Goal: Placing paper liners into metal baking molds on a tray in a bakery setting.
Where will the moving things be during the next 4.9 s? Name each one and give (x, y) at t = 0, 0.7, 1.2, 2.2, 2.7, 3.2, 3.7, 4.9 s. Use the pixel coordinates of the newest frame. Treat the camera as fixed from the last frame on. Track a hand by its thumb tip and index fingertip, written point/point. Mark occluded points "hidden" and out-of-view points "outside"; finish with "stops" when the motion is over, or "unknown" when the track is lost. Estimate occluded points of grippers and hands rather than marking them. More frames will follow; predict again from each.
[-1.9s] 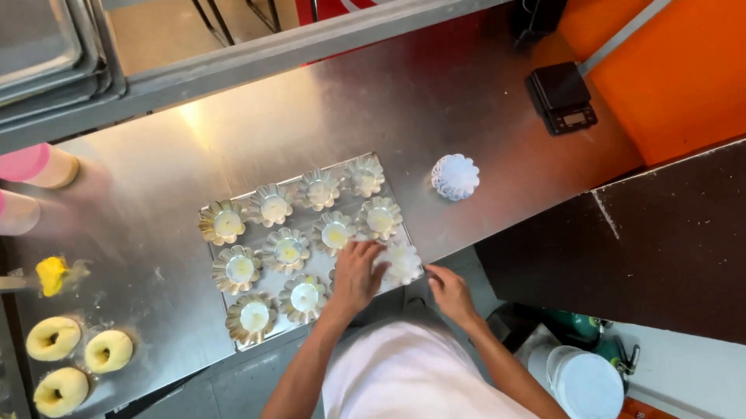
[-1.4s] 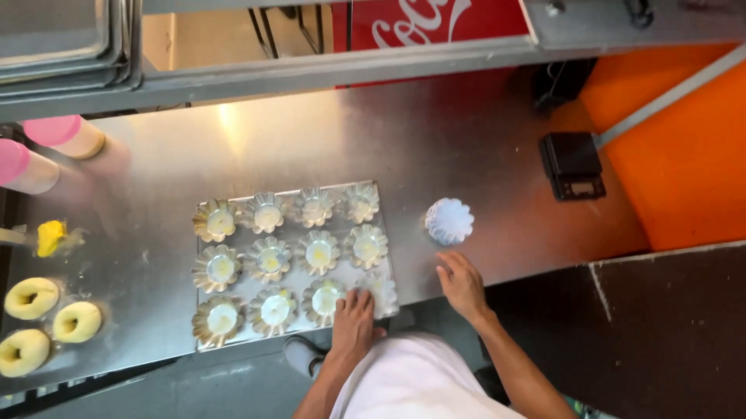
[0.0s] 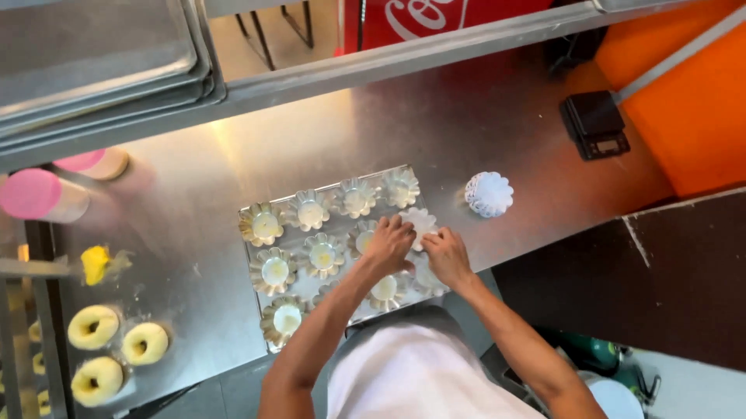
white fluted paper liner: hidden hidden (485, 192) (396, 183) (395, 185) (394, 187) stops
white fluted paper liner: hidden hidden hidden hidden hidden hidden (488, 190) (344, 196)
left hand: (411, 270)/(411, 240) (423, 272)/(408, 248) (435, 265)/(415, 243) (396, 222)/(394, 196) (398, 226)/(384, 199) (415, 173)/(401, 169) (402, 201)/(393, 190) (338, 235)/(331, 213)
right hand: (429, 248)/(423, 248) (459, 229)/(447, 222) (506, 217)/(500, 217) (406, 204)/(403, 207) (411, 200)/(401, 198) (504, 210)/(498, 197) (501, 213)/(501, 219) (358, 218)/(347, 215)

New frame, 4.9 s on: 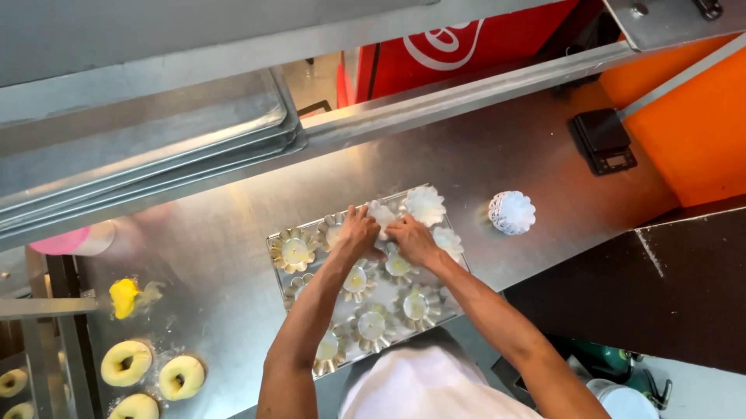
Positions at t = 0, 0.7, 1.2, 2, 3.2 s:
white fluted paper liner: hidden (528, 212) (526, 213) (401, 267) (413, 271)
left hand: (383, 258)/(373, 235) (385, 197)/(382, 190) (377, 225)/(383, 218) (399, 306)/(396, 274) (408, 268)/(405, 257)
right hand: (398, 240)/(387, 237) (534, 239)/(535, 223) (527, 236)/(524, 234) (410, 289)/(405, 287) (523, 244)/(518, 232)

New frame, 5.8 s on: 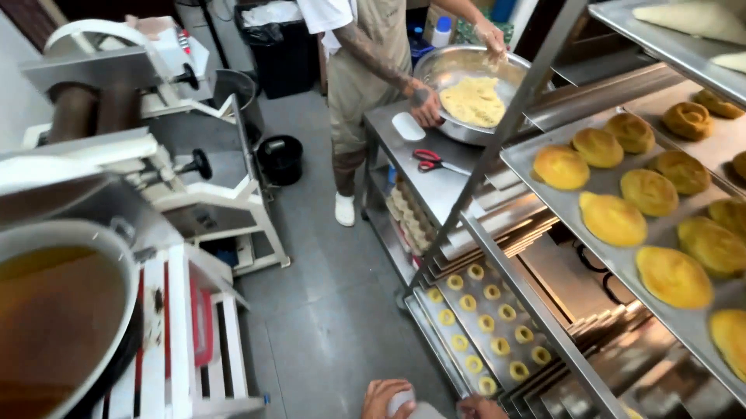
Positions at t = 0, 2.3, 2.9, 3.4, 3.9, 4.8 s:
left hand: (415, 401)/(411, 387) (419, 308)/(419, 313) outside outside outside outside
right hand: (468, 413)/(456, 407) (443, 313)/(429, 320) outside outside outside outside

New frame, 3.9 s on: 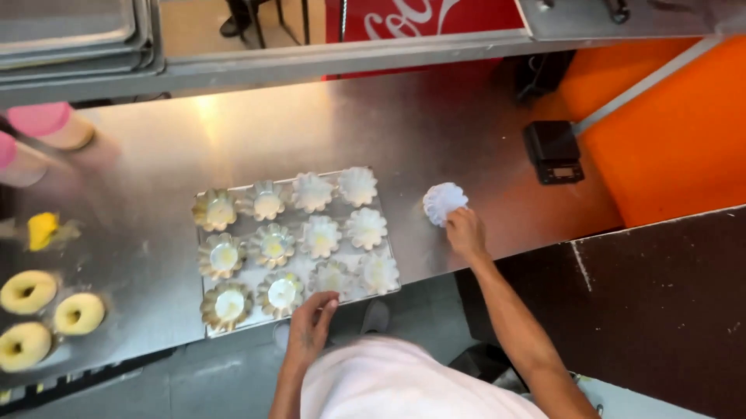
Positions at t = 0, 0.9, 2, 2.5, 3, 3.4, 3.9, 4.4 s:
white fluted paper liner: (446, 201) (280, 290) stops
white fluted paper liner: hidden hidden (449, 200) (453, 199) (260, 234) (269, 239) (269, 238) (273, 243)
left hand: (333, 301)/(339, 299) (259, 347)/(255, 314) (267, 306)/(267, 301) (279, 292)/(288, 280) (248, 295)/(249, 284) (248, 287)/(245, 259) (259, 283)/(251, 256) (275, 254)/(268, 240)
right hand: (448, 221)/(451, 229) (290, 316)/(285, 318) (440, 230)/(442, 216) (451, 216)/(452, 212) (272, 258)/(263, 256) (269, 263)/(264, 265) (275, 258)/(270, 254) (439, 230)/(447, 210)

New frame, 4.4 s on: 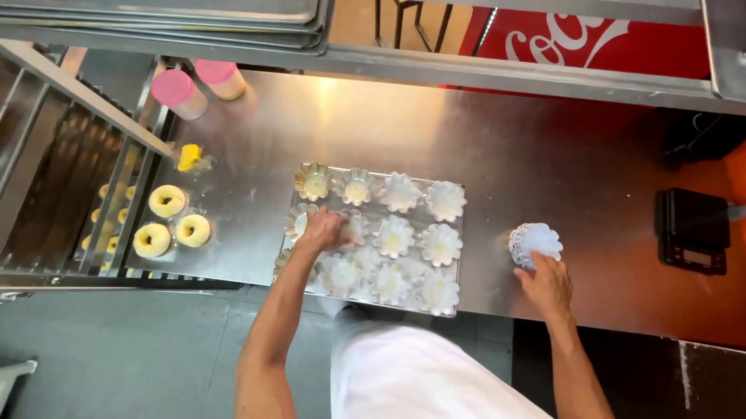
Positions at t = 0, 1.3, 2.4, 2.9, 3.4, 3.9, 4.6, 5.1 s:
white fluted paper liner: (540, 243) (349, 179) (358, 189) stops
white fluted paper liner: hidden hidden (542, 241) (539, 245) (347, 176) (313, 179) stops
left hand: (350, 239)/(348, 224) (324, 201)/(330, 181) (372, 178)/(364, 172) (358, 184)/(374, 182) (280, 186)/(295, 178) (282, 209)/(282, 186) (313, 201)/(307, 184) (295, 199)/(304, 194)
right hand: (516, 272)/(532, 255) (348, 203)/(346, 198) (517, 261)/(532, 242) (525, 265)/(528, 263) (329, 192)/(322, 187) (304, 198)/(306, 200) (451, 212)/(443, 198) (538, 265)/(547, 252)

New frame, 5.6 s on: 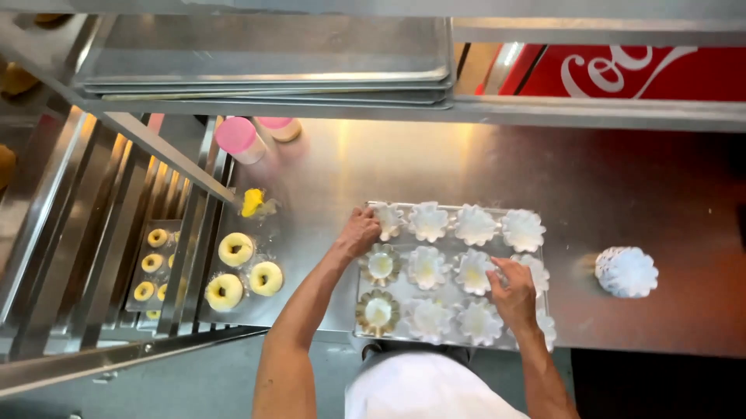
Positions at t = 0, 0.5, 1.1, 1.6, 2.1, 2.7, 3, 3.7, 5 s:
white fluted paper liner: hidden hidden hidden hidden (642, 271) (625, 267) (360, 260) (363, 262) (371, 271)
white fluted paper liner: hidden hidden hidden hidden hidden hidden (599, 268) (599, 268) (574, 277)
left hand: (377, 235)/(374, 236) (370, 233)/(369, 234) (372, 229)/(378, 230) (375, 220)/(381, 223) (382, 200)/(395, 195) (346, 218)/(360, 200) (343, 261)/(354, 245) (355, 301)/(356, 274) (337, 278)/(332, 260)
right hand: (487, 272)/(490, 260) (483, 283)/(490, 274) (385, 231)/(375, 224) (465, 240)/(454, 224) (617, 296)/(622, 286) (598, 274)/(603, 284) (380, 279)/(376, 275) (381, 284)/(376, 274) (563, 291)/(563, 288)

